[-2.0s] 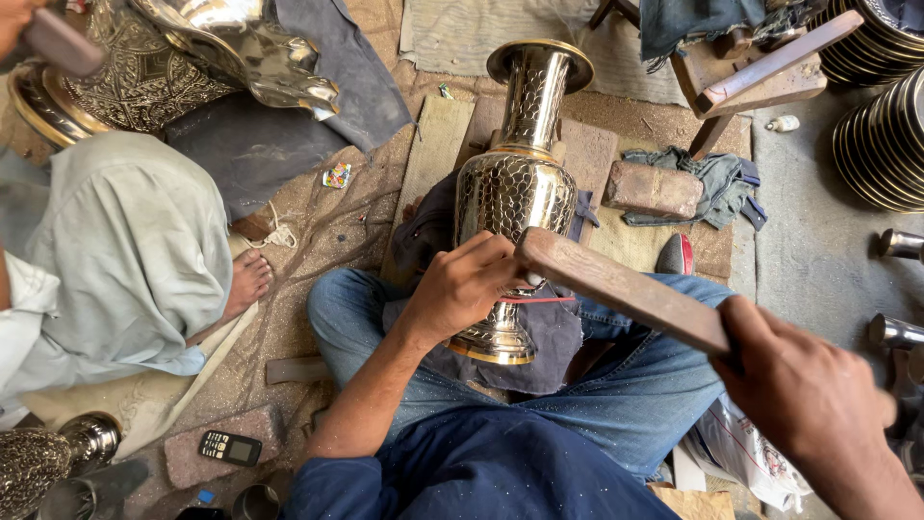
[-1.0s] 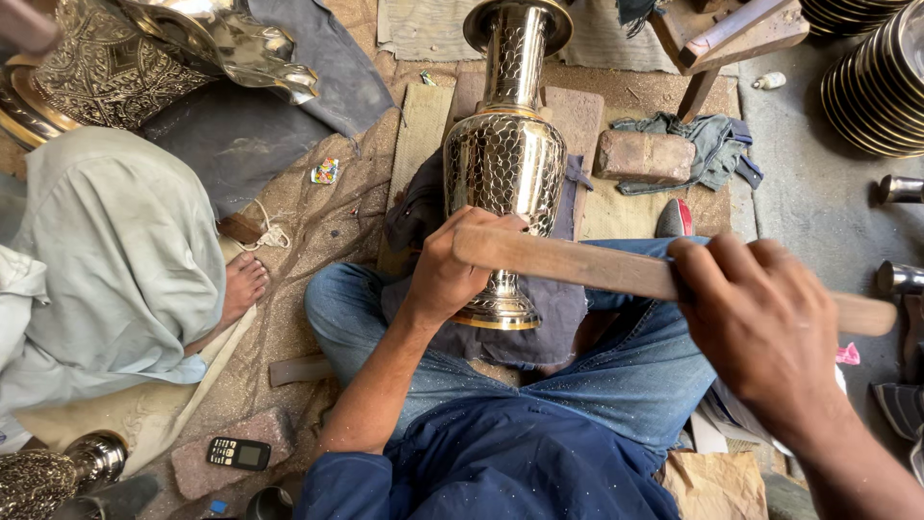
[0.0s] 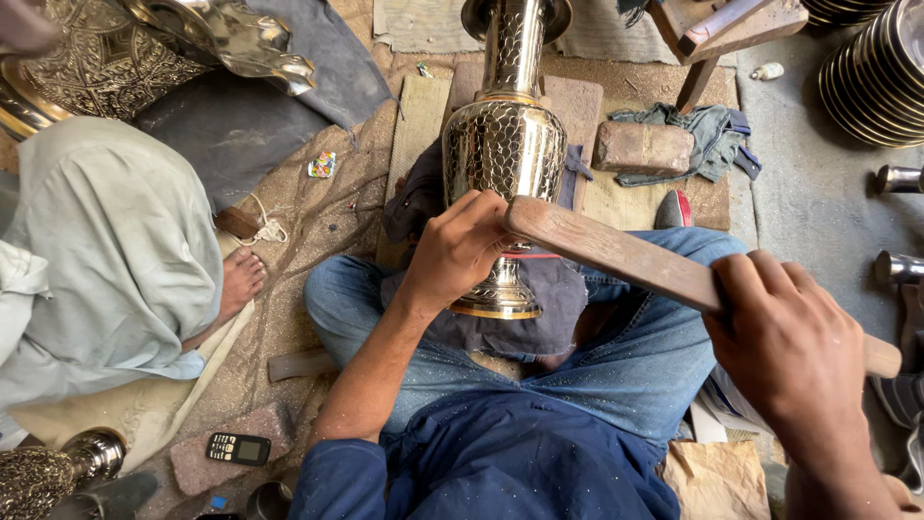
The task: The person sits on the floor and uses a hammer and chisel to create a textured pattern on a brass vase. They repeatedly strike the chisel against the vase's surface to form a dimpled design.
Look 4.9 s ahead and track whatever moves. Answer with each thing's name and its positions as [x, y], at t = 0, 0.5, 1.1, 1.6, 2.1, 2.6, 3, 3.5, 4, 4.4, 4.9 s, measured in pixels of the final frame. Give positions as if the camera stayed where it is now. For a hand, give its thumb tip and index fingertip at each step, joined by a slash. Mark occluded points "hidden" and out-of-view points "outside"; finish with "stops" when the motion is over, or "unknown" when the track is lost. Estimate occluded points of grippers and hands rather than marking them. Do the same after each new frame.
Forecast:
wooden striking stick: [696, 286] [673, 291] [811, 322] [698, 320] [693, 342] [694, 281] [666, 276] [637, 288] [603, 299] [606, 293] [632, 284]
small metal chisel: hidden [542, 245] [523, 265] [530, 264] [536, 270] [493, 237] [502, 252] [508, 251] [513, 251] [524, 250] [501, 251]
left hand: [522, 241]/[524, 218] [524, 240]/[546, 220] [520, 262]/[535, 249] [518, 258]/[546, 245] [523, 258]/[554, 249] [510, 243]/[509, 220] [518, 251]/[522, 233] [515, 255]/[521, 231] [522, 257]/[530, 232] [520, 261]/[537, 232] [519, 257]/[532, 239]
right hand: [700, 303]/[725, 276] [698, 325]/[718, 298] [687, 326]/[721, 318] [693, 341]/[715, 326] [706, 344]/[714, 334] [676, 340]/[725, 308] [677, 312]/[689, 238] [645, 296]/[608, 243] [661, 306]/[611, 245] [660, 301]/[618, 240] [658, 294]/[629, 237]

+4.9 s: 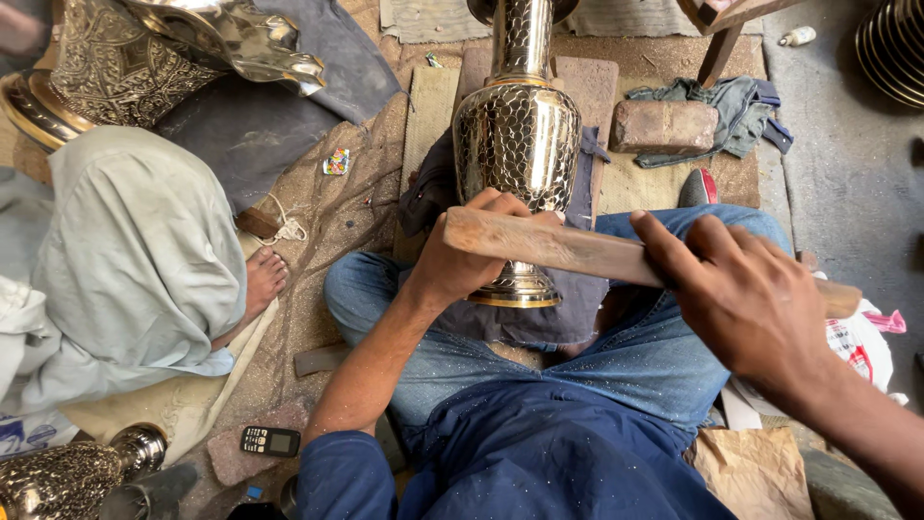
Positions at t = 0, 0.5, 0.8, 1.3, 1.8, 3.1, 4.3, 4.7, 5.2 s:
wooden striking stick: [647, 264] [666, 237] [663, 235] [670, 267] [675, 287] [676, 241] [657, 257] [685, 280] [694, 292]
small metal chisel: [510, 237] [488, 239] [492, 241] [500, 244] [508, 247] hidden hidden hidden hidden
left hand: [529, 243]/[541, 223] [505, 240]/[497, 226] [506, 239]/[496, 227] [523, 245]/[510, 227] [520, 258]/[518, 228] [499, 238]/[483, 219] [506, 245]/[489, 222] [509, 252]/[499, 227] [511, 255]/[510, 235]
right hand: [675, 273]/[642, 216] [667, 262]/[684, 197] [675, 261]/[677, 209] [666, 265]/[670, 246] [708, 286]/[709, 263] [694, 251]/[706, 206] [695, 256]/[689, 228] [717, 295]/[720, 259] [726, 294]/[754, 273]

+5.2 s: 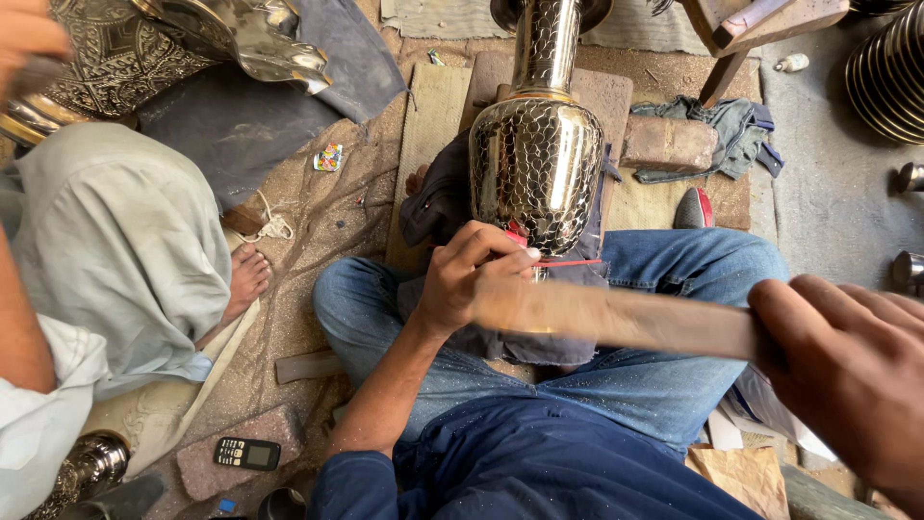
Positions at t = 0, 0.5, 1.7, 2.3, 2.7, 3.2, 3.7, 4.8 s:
wooden striking stick: [707, 331] [713, 205] [738, 261] [795, 204] [775, 152] [738, 203] [733, 185] [866, 144]
small metal chisel: hidden [430, 161] [574, 186] [623, 178] [606, 173] [610, 171] [613, 170] [600, 183]
left hand: [524, 275]/[529, 257] [448, 173]/[442, 147] [589, 205]/[595, 169] [620, 200]/[626, 159] [611, 194]/[610, 162] [619, 197]/[621, 164] [609, 198]/[615, 158] [602, 202]/[610, 167]
right hand: [739, 335]/[771, 319] [659, 277]/[662, 264] [630, 277]/[634, 266] [723, 266]/[742, 232] [775, 217]/[819, 164] [733, 232]/[767, 177] [736, 233]/[763, 190] [765, 224]/[779, 203]

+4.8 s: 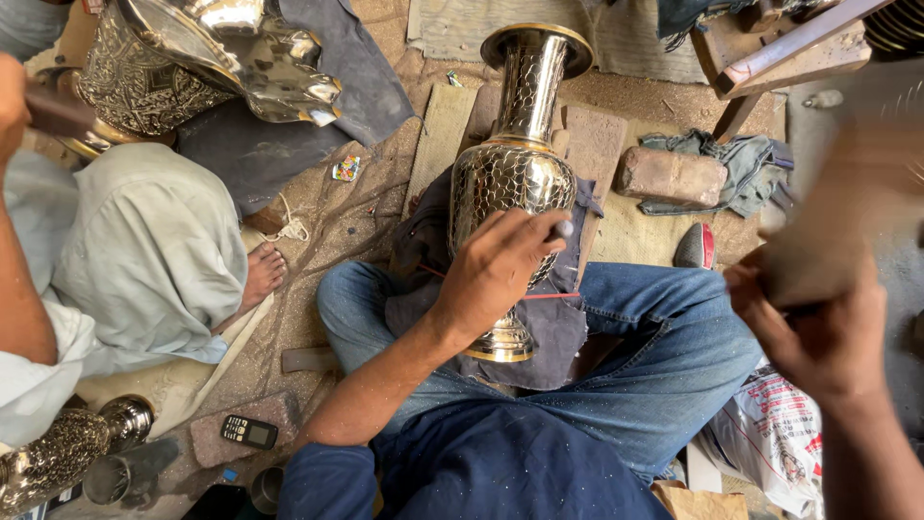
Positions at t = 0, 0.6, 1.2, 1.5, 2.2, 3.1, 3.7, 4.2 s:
wooden striking stick: [837, 209] [738, 264] [741, 275] [732, 284] [796, 218] [669, 195] [665, 220] [668, 222]
small metal chisel: [557, 230] [564, 228] [568, 230] [572, 230] [548, 209] [546, 214] stops
left hand: [560, 247]/[565, 217] [563, 248]/[573, 210] [567, 251]/[579, 214] [570, 255]/[584, 215] [555, 232]/[557, 199] stops
right hand: [728, 281]/[744, 261] [749, 305]/[781, 249] [753, 316]/[774, 264] [760, 331]/[780, 282] [735, 289]/[778, 267] [674, 246]/[698, 195] [683, 250]/[708, 209] [690, 255]/[715, 216]

